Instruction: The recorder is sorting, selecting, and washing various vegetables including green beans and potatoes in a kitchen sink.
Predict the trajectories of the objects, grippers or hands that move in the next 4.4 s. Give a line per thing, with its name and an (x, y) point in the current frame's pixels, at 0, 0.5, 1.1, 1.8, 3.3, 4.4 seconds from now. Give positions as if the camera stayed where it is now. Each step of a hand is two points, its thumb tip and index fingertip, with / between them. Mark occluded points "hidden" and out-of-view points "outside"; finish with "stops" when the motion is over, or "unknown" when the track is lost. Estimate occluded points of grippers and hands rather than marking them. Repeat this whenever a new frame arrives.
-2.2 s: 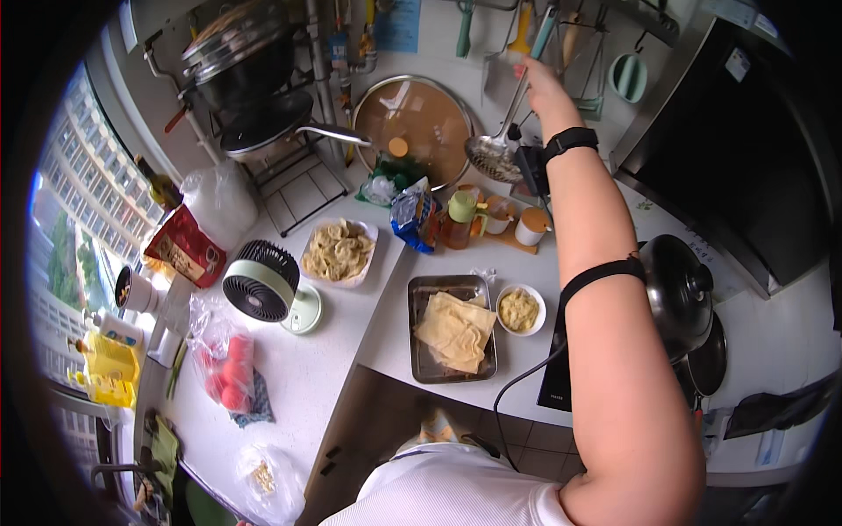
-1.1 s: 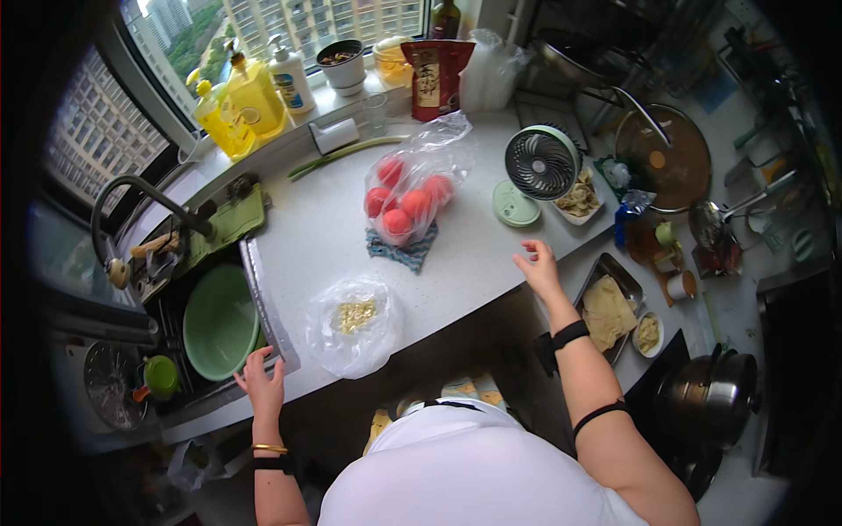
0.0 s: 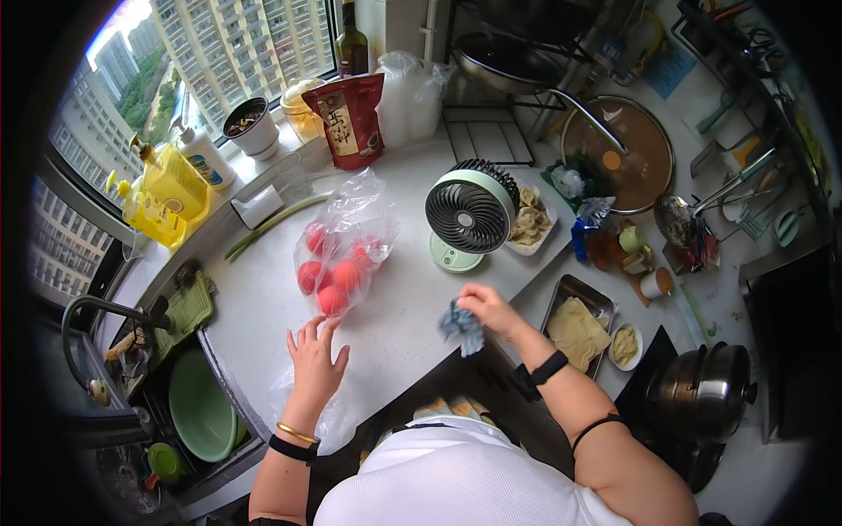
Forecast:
blue patterned dishcloth: (462, 326) (436, 272) (447, 272) (445, 275) (477, 251) (475, 255)
mint green desk fan: (471, 210) (471, 210) (471, 210) (471, 210) (507, 207) (507, 208)
white plastic bag with pale scraps: (305, 405) (305, 405) (305, 405) (305, 405) (305, 405) (293, 347)
left hand: (348, 350)/(339, 322) (427, 318)/(422, 293) (441, 292)/(442, 260) (438, 297)/(437, 264) (488, 294)/(483, 250) (258, 326)/(244, 303)
right hand: (453, 306)/(457, 308) (461, 279)/(460, 266) (495, 274)/(499, 259) (521, 239)/(526, 239) (539, 219)/(540, 175) (473, 421)/(471, 414)

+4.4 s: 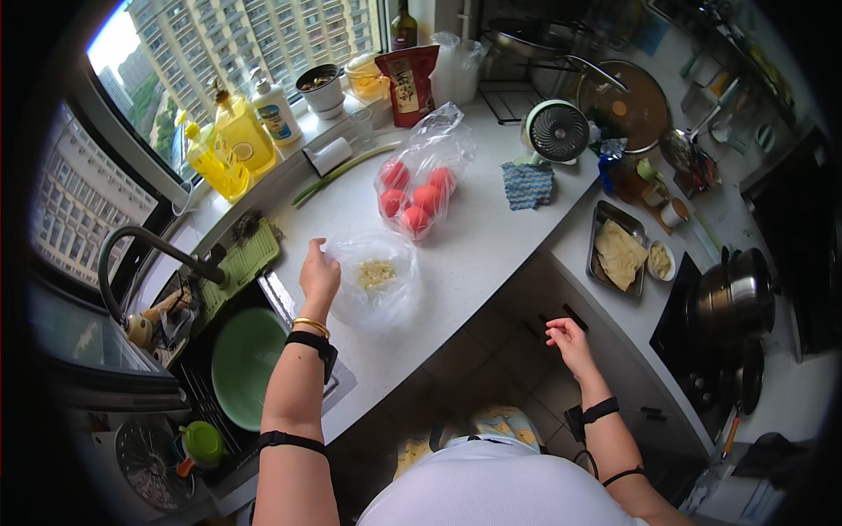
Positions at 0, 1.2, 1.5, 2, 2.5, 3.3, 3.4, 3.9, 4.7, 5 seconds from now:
left hand: (334, 262)/(319, 240) (588, 466)/(602, 452) (612, 469)/(619, 459) (614, 488)/(614, 480) (603, 509)/(597, 505) (599, 486)/(598, 479) (599, 479)/(601, 472) (596, 472)/(593, 458) (607, 457)/(612, 439) (602, 473)/(606, 456)
right hand: (551, 328)/(548, 324) (616, 523)/(616, 522) (625, 518)/(628, 518) (618, 502)/(618, 500) (608, 485)/(614, 481) (601, 471)/(607, 464) (602, 465)/(609, 458) (613, 482)/(623, 477) (616, 500)/(623, 494) (631, 507)/(638, 506)

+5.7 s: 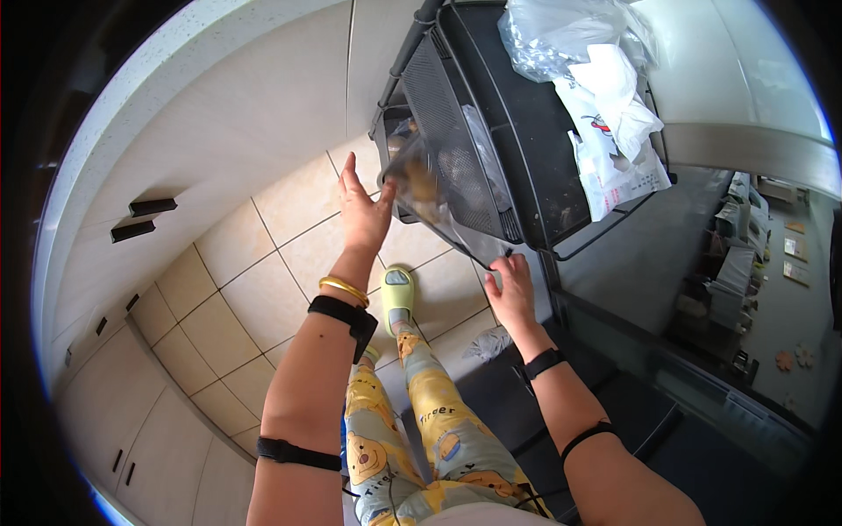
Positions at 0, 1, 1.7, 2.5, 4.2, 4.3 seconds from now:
black mesh basket for potatoes: (441, 210) (548, 262) stops
clear plastic bag of potatoes: (424, 184) (526, 251) (542, 249) (511, 243) (549, 252) (560, 255)
handful of potatoes: hidden hidden (533, 265) (533, 265) (558, 292) (555, 290)
left hand: (394, 186)/(355, 157) (494, 286)/(499, 266) (478, 259)/(540, 210) (482, 280)/(529, 222) (525, 315)/(563, 277) (540, 319)/(568, 286)
right hand: (493, 275)/(498, 267) (488, 345)/(491, 335) (585, 240)/(601, 215) (516, 248)/(517, 239) (555, 295)/(557, 277) (551, 303)/(554, 284)

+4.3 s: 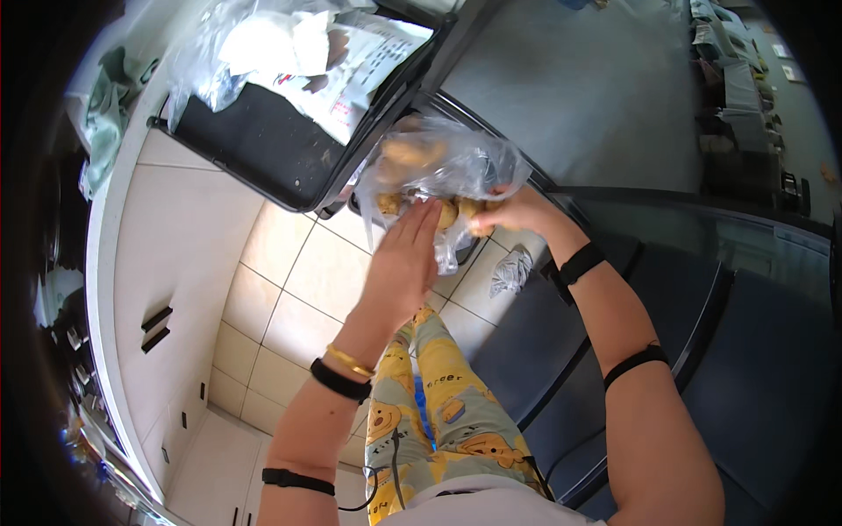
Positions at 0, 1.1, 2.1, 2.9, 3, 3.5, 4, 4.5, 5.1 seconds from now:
clear plastic bag of potatoes: (432, 174) (436, 176) (445, 171) (452, 171) (452, 171) (450, 193) (448, 200) (443, 200) (434, 183)
handful of potatoes: (447, 210) (476, 170) (440, 190) (425, 203) (434, 201) (412, 198) (398, 207) (395, 203) (408, 306)
left hand: (436, 250)/(436, 203) (462, 203)/(456, 182) (407, 194)/(422, 200) (395, 186)/(435, 175) (397, 186)/(438, 179) (376, 182)/(417, 173) (360, 193)/(404, 184) (359, 189)/(403, 180) (373, 266)/(443, 257)
right hand: (477, 220)/(481, 197) (487, 181)/(496, 163) (466, 204)/(478, 183) (451, 207)/(469, 183) (448, 210)/(464, 182) (472, 259)/(467, 265) (435, 246)/(433, 236) (433, 243)/(435, 226) (475, 240)/(490, 219)

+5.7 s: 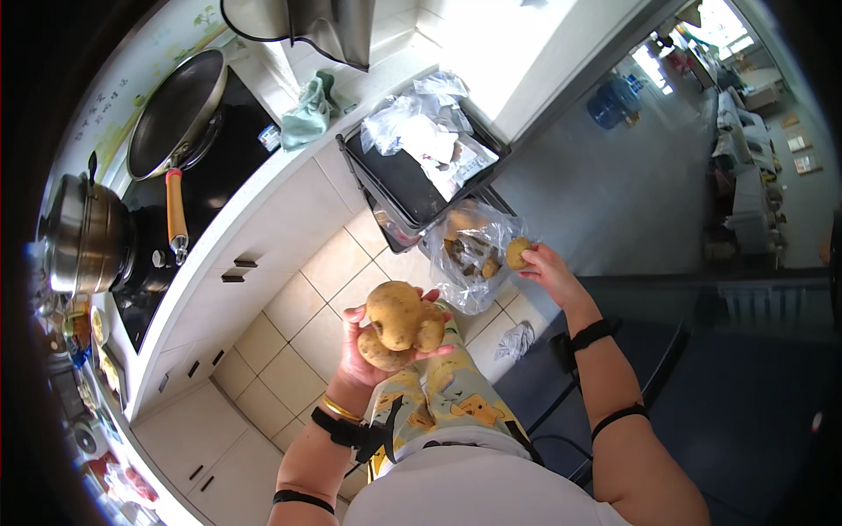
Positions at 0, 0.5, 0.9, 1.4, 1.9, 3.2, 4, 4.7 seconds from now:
handful of potatoes: (399, 325) (357, 335) outside outside outside outside outside outside
small yellow potato: (520, 254) (511, 223) (354, 288) (227, 487) outside outside outside hidden
left hand: (359, 306)/(423, 290) (307, 339)/(360, 296) (254, 504)/(252, 457) outside outside outside outside outside
right hand: (526, 251)/(520, 252) (523, 214)/(507, 221) (353, 277)/(347, 283) (218, 488)/(225, 482) outside outside outside outside

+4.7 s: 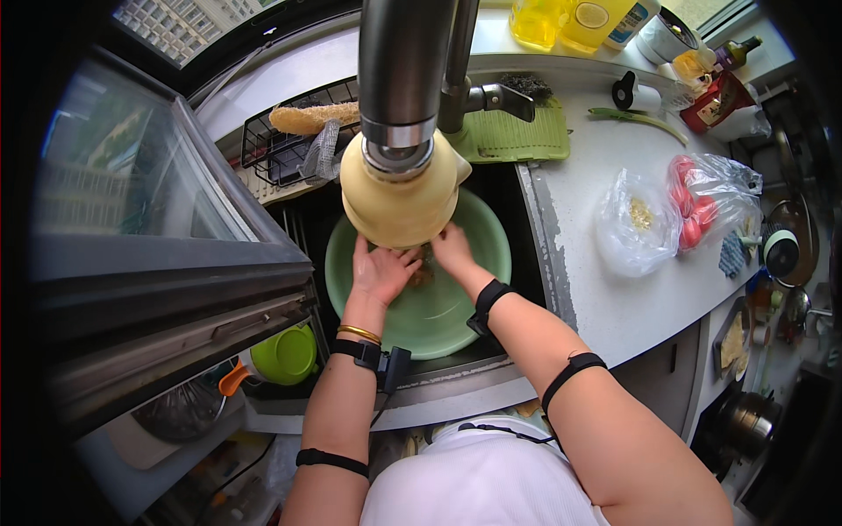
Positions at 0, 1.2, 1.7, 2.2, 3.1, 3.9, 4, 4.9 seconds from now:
left hand: (365, 229)/(399, 233) (351, 238)/(387, 249) (375, 240)/(415, 241) (409, 309)/(392, 272) (419, 288)/(404, 265) (619, 324)/(629, 315) (631, 385)/(640, 376) outside
right hand: (430, 229)/(432, 230) (423, 244)/(422, 235) (428, 253)/(429, 239) (454, 299)/(450, 266) (510, 309)/(520, 295) (601, 515)/(600, 515) outside outside

